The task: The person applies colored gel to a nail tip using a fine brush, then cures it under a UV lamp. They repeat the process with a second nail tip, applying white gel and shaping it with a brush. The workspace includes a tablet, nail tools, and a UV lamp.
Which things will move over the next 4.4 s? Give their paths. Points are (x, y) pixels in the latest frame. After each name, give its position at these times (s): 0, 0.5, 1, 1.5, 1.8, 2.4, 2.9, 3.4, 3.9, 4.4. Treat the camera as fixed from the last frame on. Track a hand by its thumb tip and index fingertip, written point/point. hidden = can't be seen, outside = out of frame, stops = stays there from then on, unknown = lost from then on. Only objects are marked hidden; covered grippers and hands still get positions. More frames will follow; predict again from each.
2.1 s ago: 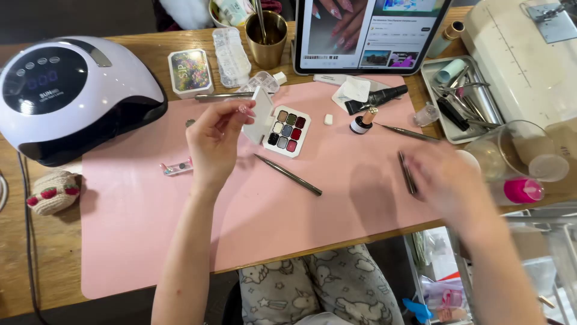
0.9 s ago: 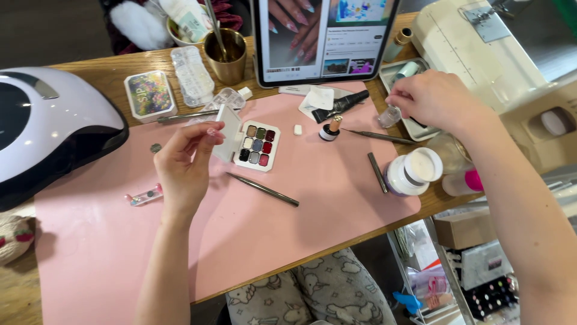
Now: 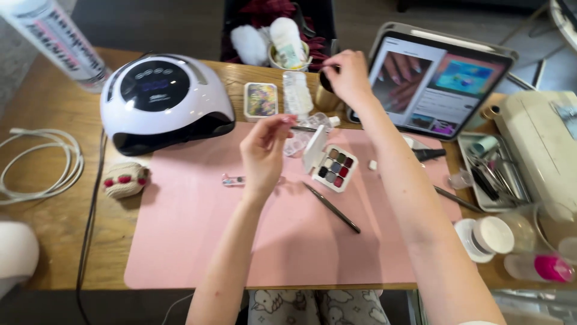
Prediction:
pink decorated nail tip: (289, 119) (286, 114) (288, 114) (289, 115) (291, 118) (303, 122) (295, 119) (305, 123) (309, 126) (313, 129)
long silver nail brush: (302, 129) (302, 129) (302, 129) (302, 129) (336, 110) (428, 59) (391, 64) (521, 140) (502, 161) (529, 157)
slim metal nail tool: (330, 69) (369, 43) (359, 57) (336, 70) (325, 77) stops
left hand: (286, 124)/(289, 119) (283, 119)/(288, 115) (285, 120)/(290, 114) (286, 121)/(290, 116) (289, 120)/(292, 114) (298, 125)/(303, 123) (293, 122)/(295, 119) (304, 126)/(306, 123) (309, 128)/(310, 126) (311, 131)/(314, 130)
right hand: (324, 66)/(321, 63) (375, 32)/(373, 27) (359, 50)/(355, 50) (295, 99)/(295, 98) (285, 125)/(296, 125) (441, 37)/(439, 55) (391, 51)/(388, 58) (522, 125)/(530, 136) (502, 152)/(506, 159) (534, 150)/(531, 160)

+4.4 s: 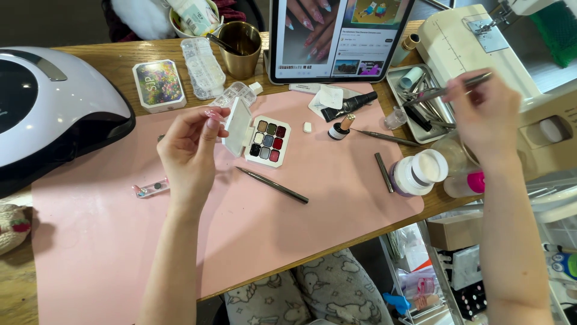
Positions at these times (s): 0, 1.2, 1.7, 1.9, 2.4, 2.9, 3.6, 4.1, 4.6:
pink decorated nail tip: (215, 115) (233, 129) (268, 150) (276, 157) (278, 157) (278, 157) (281, 158) stops
long silver nail brush: (446, 89) (380, 47) (325, 115) (334, 126) (347, 137) (348, 140) (352, 137) (351, 126) (350, 121)
left hand: (213, 118)/(217, 115) (231, 128)/(237, 125) (267, 146)/(271, 144) (275, 154)/(277, 151) (277, 156)/(281, 152) (276, 158)/(280, 152) (278, 158)/(283, 152) stops
right hand: (450, 80)/(449, 91) (389, 23)/(392, 31) (320, 98)/(313, 114) (327, 119)/(312, 134) (315, 133)/(314, 146) (312, 135)/(312, 149) (311, 134)/(315, 150) (305, 129)/(311, 147) (303, 129)/(311, 148)

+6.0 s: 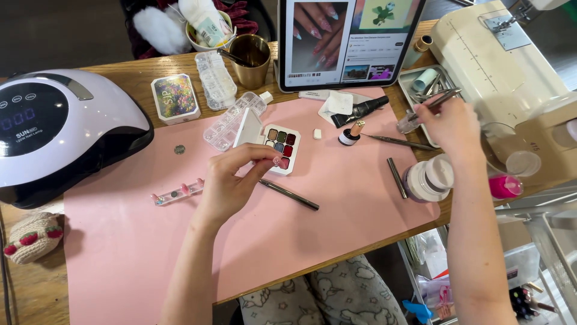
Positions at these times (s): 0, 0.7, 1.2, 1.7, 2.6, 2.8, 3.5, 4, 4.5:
pink decorated nail tip: (278, 162) (277, 163) (276, 165) (273, 167) (276, 169) (276, 169) (279, 170) (255, 144) (246, 143)
long silver nail brush: (433, 105) (389, 82) (361, 78) (378, 93) (340, 151) (342, 152) (348, 147) (318, 157) (305, 161)
left hand: (273, 159)/(279, 158) (274, 162)/(281, 161) (270, 162)/(277, 161) (271, 165)/(275, 164) (275, 167)/(277, 164) (277, 168)/(278, 164) (279, 169)/(281, 166) (255, 147)/(254, 142) (248, 143)/(247, 138)
right hand: (419, 107)/(419, 117) (377, 78)/(374, 90) (351, 78)/(353, 84) (362, 71)/(366, 86) (325, 141)/(315, 159) (323, 143)/(315, 161) (327, 131)/(318, 152) (321, 169)/(336, 173) (287, 158)/(291, 153)

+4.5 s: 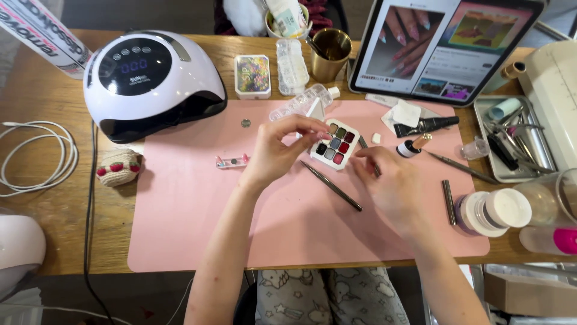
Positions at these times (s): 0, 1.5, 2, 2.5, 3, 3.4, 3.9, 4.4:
fine metal liner brush: (331, 185) (392, 192) (349, 141) (339, 148) (340, 148) (344, 146) (348, 145) (349, 144)
left hand: (325, 136)/(327, 130) (326, 133)/(331, 132) (321, 131)/(324, 125) (313, 128)/(320, 126) (311, 126)/(319, 125) (317, 130)/(323, 124) stops
right hand: (351, 159)/(357, 155) (396, 202)/(400, 194) (348, 146)/(358, 143) (334, 148)/(341, 140) (336, 150)/(343, 141) (337, 146)/(339, 139) (337, 146)/(335, 145) (334, 148)/(333, 150)

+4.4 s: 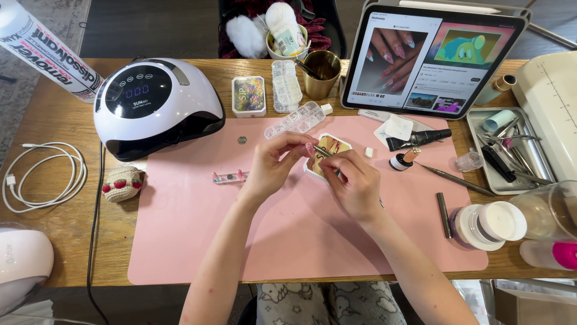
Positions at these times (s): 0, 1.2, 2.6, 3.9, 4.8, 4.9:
pink decorated nail tip: (310, 149) hidden hidden (229, 182) (230, 173) (230, 171)
left hand: (308, 146)/(315, 142) (202, 143)/(200, 138) (200, 127)/(195, 125) (229, 187)/(229, 182) (231, 180)/(231, 175) (231, 179)/(230, 173)
right hand: (325, 162)/(323, 163) (331, 163)/(327, 163) (324, 164)/(321, 168) (326, 165)/(321, 167) (279, 202)/(278, 191) (275, 197)/(277, 177)

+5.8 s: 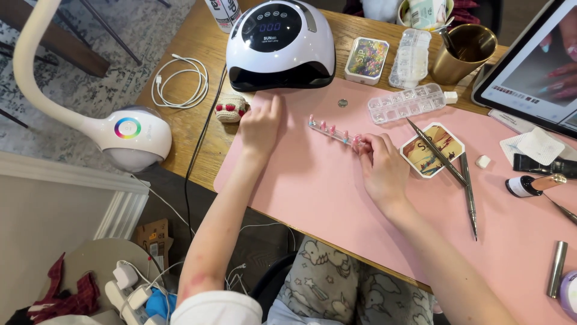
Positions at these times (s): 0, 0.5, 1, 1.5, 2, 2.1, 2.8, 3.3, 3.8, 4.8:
pink decorated nail tip: (323, 125) (338, 114) (316, 90) hidden hidden hidden hidden hidden hidden hidden
clear holder strip with nail tips: (334, 135) (348, 125) (320, 99) (298, 83) (290, 79) (291, 79) (292, 78) hidden hidden hidden
metal plate with nail tips: hidden (275, 92) (291, 161) stops
left hand: (275, 106)/(278, 97) (286, 102)/(286, 95) (289, 193)/(293, 184) (253, 133)/(251, 121) (240, 40)/(254, 8) (246, 36)/(261, 6) (256, 35)/(269, 6) (245, 49)/(238, 4) (249, 43)/(271, 11) (242, 39)/(262, 3)
right hand: (359, 147)/(363, 141) (371, 141)/(377, 139) (337, 112)/(343, 106) (301, 89)/(308, 86) (291, 81)/(299, 82) (294, 84)/(300, 85) (380, 144)/(379, 147) (388, 154)/(384, 147) (373, 156)/(371, 146) (379, 155)/(375, 146)

